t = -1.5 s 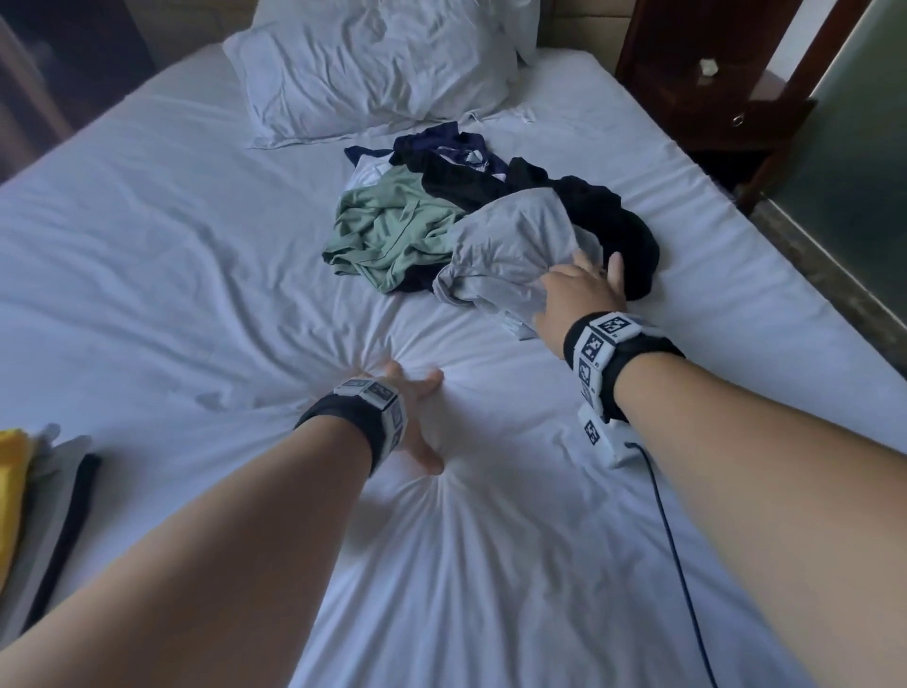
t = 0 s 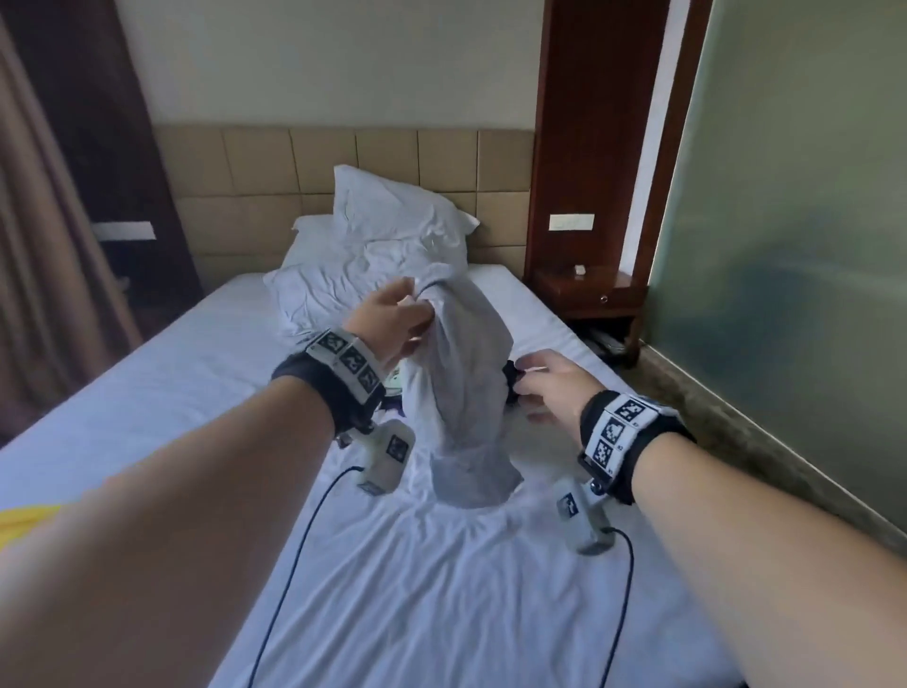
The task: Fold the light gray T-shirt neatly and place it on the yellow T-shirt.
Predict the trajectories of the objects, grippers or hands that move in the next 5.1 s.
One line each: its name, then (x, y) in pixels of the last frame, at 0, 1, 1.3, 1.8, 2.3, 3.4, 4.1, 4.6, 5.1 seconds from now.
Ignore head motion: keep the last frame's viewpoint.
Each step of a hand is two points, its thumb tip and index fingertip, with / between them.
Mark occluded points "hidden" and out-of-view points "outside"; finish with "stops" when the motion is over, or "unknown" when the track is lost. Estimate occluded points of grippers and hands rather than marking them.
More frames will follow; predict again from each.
light gray T-shirt: (461, 383) (441, 410) (451, 426) (474, 481) (455, 445) (519, 558) (472, 583) (460, 484) (462, 519)
left hand: (432, 312)/(430, 307) (285, 180)/(273, 203) (311, 225)/(284, 209) (500, 328)/(461, 339) (434, 262)/(407, 267) (188, 160)/(188, 145) (354, 408)/(362, 390) (399, 351)/(386, 336) (406, 442)/(400, 429)
right hand: (513, 387)/(507, 366) (708, 188)/(687, 211) (683, 189)/(656, 208) (517, 228)/(504, 243) (593, 247)/(590, 276) (802, 72)/(789, 70) (575, 394)/(571, 397) (522, 352)/(530, 347) (520, 466)/(514, 450)

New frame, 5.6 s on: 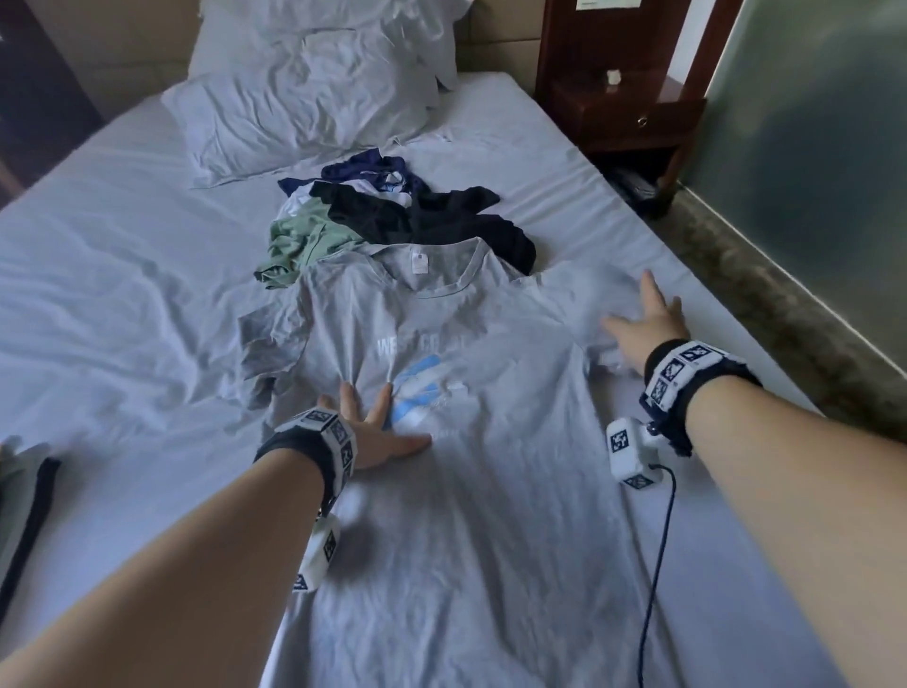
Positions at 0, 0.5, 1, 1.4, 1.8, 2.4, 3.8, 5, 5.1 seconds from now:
light gray T-shirt: (465, 454) (454, 498) (456, 498) (457, 497) (457, 497) (457, 497) (473, 468) (366, 511) (341, 523)
left hand: (433, 438)/(389, 385) (290, 476)/(269, 471) unknown
right hand: (611, 316)/(642, 274) (609, 511)/(636, 537) unknown

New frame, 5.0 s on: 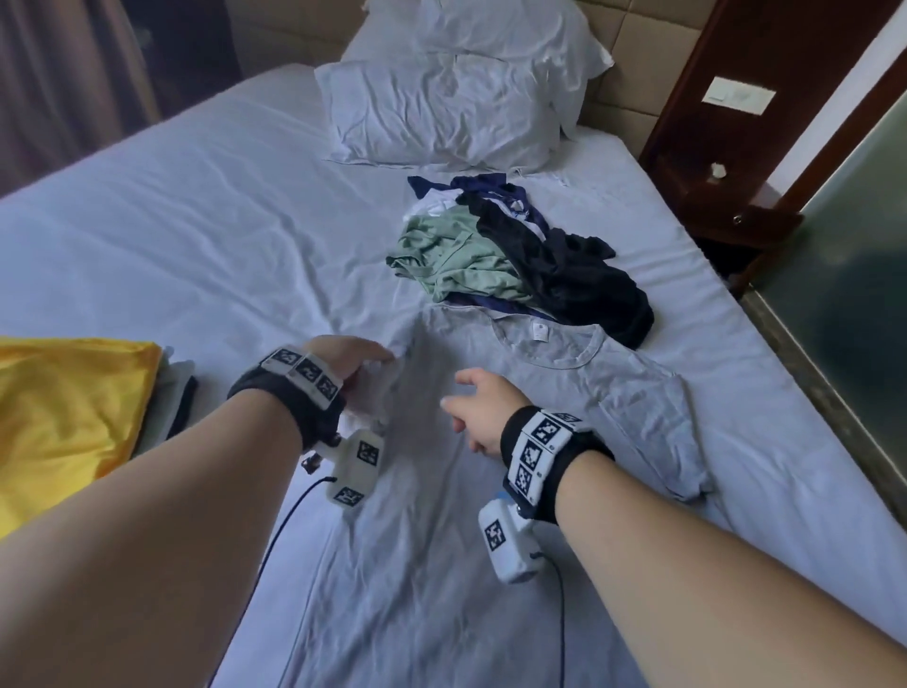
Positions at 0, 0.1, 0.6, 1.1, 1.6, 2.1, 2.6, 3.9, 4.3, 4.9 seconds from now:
light gray T-shirt: (461, 518) (444, 523) (429, 538) (446, 528) (458, 524) (479, 525) (479, 525) (479, 525) (479, 525) (536, 589)
left hand: (396, 358)/(385, 361) (365, 344)/(350, 343) (318, 349)/(301, 367) (297, 357)/(287, 358) (351, 335)/(327, 320) (401, 415)/(384, 397) (413, 444)/(379, 399) (373, 429)/(361, 442) (336, 530)/(328, 558) outside
right hand: (448, 398)/(457, 370) (421, 397)/(430, 364) (365, 410)/(396, 353) (396, 366)/(412, 330) (395, 341)/(419, 321) (449, 383)/(475, 352) (420, 428)/(488, 361) (597, 423)/(598, 428) (780, 674)/outside outside

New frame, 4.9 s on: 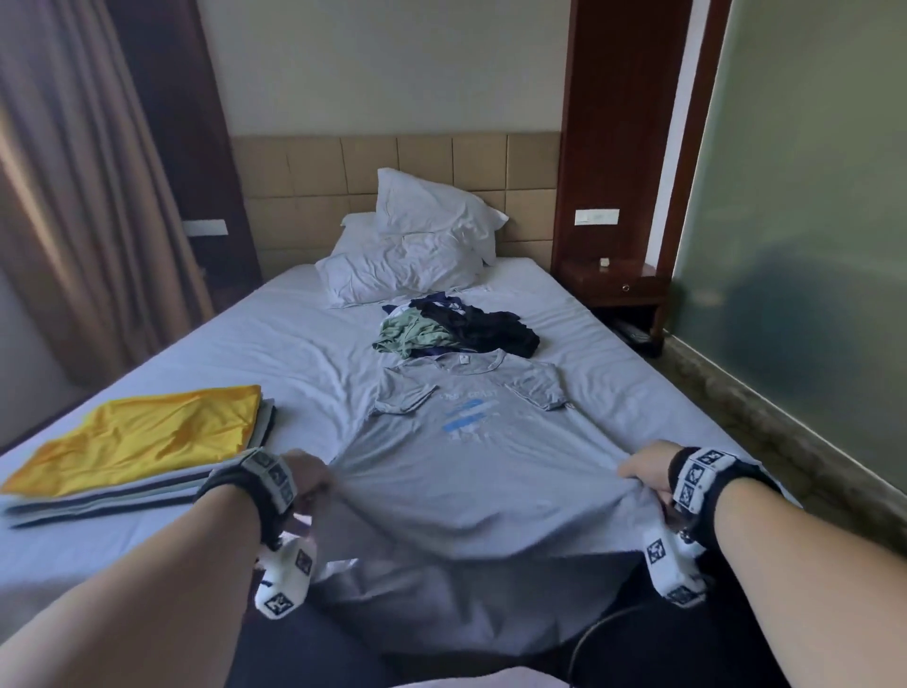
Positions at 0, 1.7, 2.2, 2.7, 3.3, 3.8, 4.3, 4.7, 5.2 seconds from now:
light gray T-shirt: (475, 468) hidden (495, 478) (496, 493) (485, 459) (468, 449) (470, 444) (472, 438) (472, 425)

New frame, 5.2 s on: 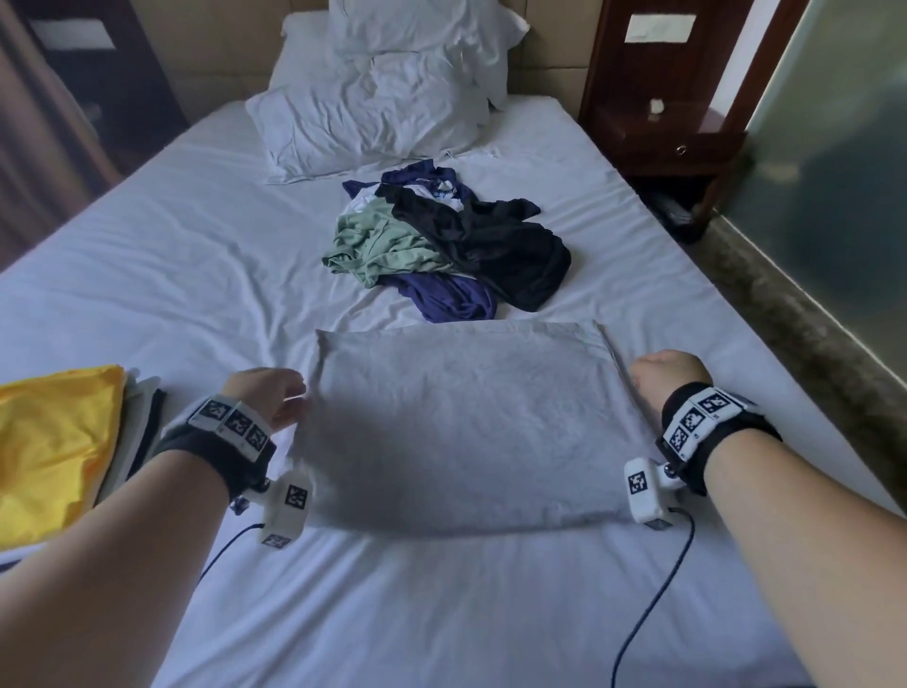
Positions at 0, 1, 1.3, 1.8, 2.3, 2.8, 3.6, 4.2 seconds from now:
light gray T-shirt: (468, 423) (471, 429) (472, 430) (474, 429) (470, 434) (474, 433) (492, 409) (486, 496)
left hand: (298, 389)/(299, 387) (275, 471)/(277, 492) (268, 463)/(271, 495) (278, 486)/(273, 499) (288, 518)/(255, 542) (296, 548)/(330, 495) (64, 155)/(84, 175) (290, 324)/(282, 365)
right hand: (637, 375)/(637, 387) (668, 476)/(661, 462) (667, 466)/(657, 465) (688, 470)/(681, 482) (675, 511)/(701, 525) (669, 529)/(652, 475) outside/(904, 218) (710, 356)/(708, 385)

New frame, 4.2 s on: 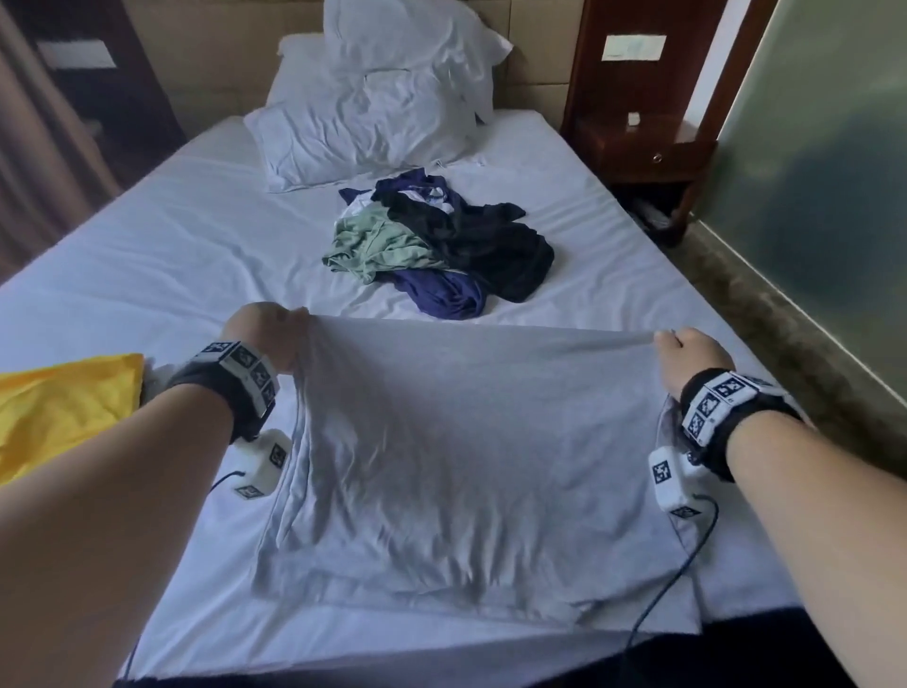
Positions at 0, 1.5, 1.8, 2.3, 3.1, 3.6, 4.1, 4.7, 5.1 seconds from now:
light gray T-shirt: (479, 461) (479, 460) (479, 460) (479, 460) (507, 469) (454, 447) (396, 458) stops
left hand: (302, 308)/(295, 345) (447, 458)/(427, 411) (448, 460)/(427, 414) (454, 396)/(431, 374) (492, 396)/(488, 410) (400, 352)/(419, 399) (333, 468)/(325, 464) (288, 473)/(281, 479) (351, 455)/(330, 449)
right hand: (670, 330)/(671, 356) (471, 474)/(506, 423) (470, 479)/(505, 429) (610, 429)/(632, 427) (635, 492)/(653, 502) (426, 384)/(437, 382) (377, 436)/(395, 405) (384, 468)/(409, 412) (379, 458)/(398, 416)

